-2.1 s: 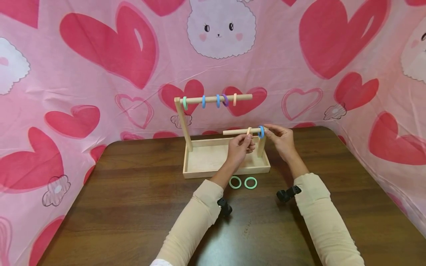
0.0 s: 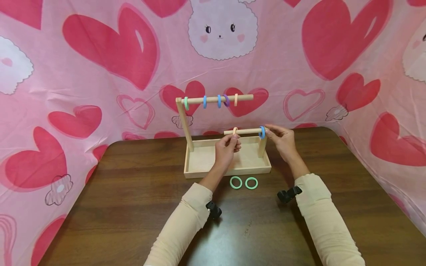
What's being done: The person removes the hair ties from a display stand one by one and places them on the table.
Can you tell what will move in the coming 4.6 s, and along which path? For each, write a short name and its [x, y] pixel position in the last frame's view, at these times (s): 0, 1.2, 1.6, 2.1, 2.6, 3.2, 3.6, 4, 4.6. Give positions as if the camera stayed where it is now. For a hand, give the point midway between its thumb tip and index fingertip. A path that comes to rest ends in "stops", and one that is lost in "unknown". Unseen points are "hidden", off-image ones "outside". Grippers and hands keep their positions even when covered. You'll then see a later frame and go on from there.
peach hair tie: [235, 132] [227, 133] [224, 134] [221, 136] [220, 140] [220, 146] [221, 150] [220, 157] [219, 168]
left hand: [239, 136] [230, 137] [227, 137] [223, 140] [221, 144] [221, 150] [221, 154] [219, 160] [218, 170]

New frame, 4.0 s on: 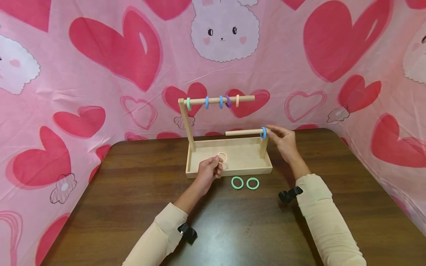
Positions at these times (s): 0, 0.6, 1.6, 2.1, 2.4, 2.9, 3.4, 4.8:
peach hair tie: [222, 157] [221, 168] [224, 181] stops
left hand: [221, 160] [219, 170] [224, 183] [222, 184] [219, 183] [217, 183] [216, 182] [236, 162]

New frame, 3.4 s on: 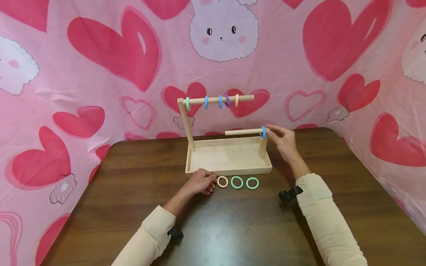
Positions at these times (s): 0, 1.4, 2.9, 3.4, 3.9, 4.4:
left hand: [216, 182] [236, 162] [257, 148] [260, 144] [265, 139] [268, 140]

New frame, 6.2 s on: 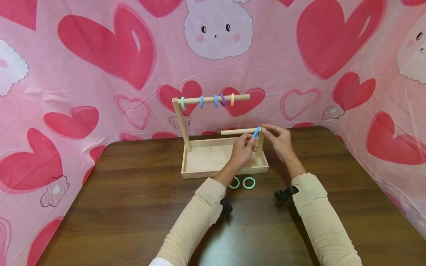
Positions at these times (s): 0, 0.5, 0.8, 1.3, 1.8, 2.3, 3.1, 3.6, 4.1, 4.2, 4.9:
blue hair tie: [256, 133] [254, 133] [250, 132] [247, 133] [242, 133] [240, 133] [236, 134] [235, 134] [227, 135] [226, 135] [222, 135]
left hand: [257, 139] [254, 138] [252, 138] [247, 139] [242, 140] [239, 140] [235, 140] [233, 140] [226, 142] [225, 141] [221, 141]

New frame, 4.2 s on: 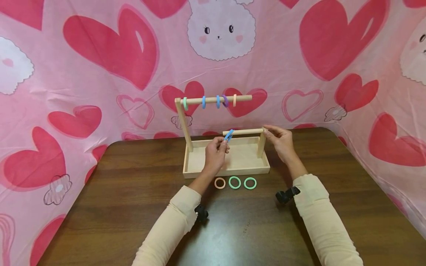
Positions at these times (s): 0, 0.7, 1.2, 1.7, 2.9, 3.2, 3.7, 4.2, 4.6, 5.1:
blue hair tie: [228, 135] [224, 136] [223, 136] [221, 136] [217, 137] [214, 139] [210, 142] [206, 146] [202, 148] [198, 152]
left hand: [227, 142] [222, 142] [221, 142] [219, 142] [215, 142] [211, 143] [208, 145] [203, 149] [199, 152] [195, 157]

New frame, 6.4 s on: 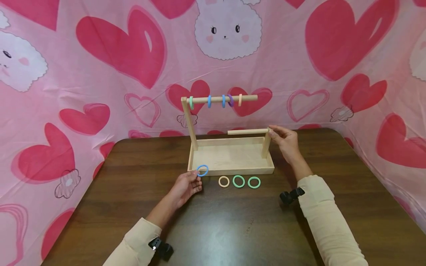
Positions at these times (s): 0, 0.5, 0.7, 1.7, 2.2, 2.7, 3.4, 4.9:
blue hair tie: [202, 171] [208, 177] [209, 179] stops
left hand: [198, 175] [204, 182] [205, 183] [206, 183] [203, 181] [200, 168] [182, 117] [184, 96]

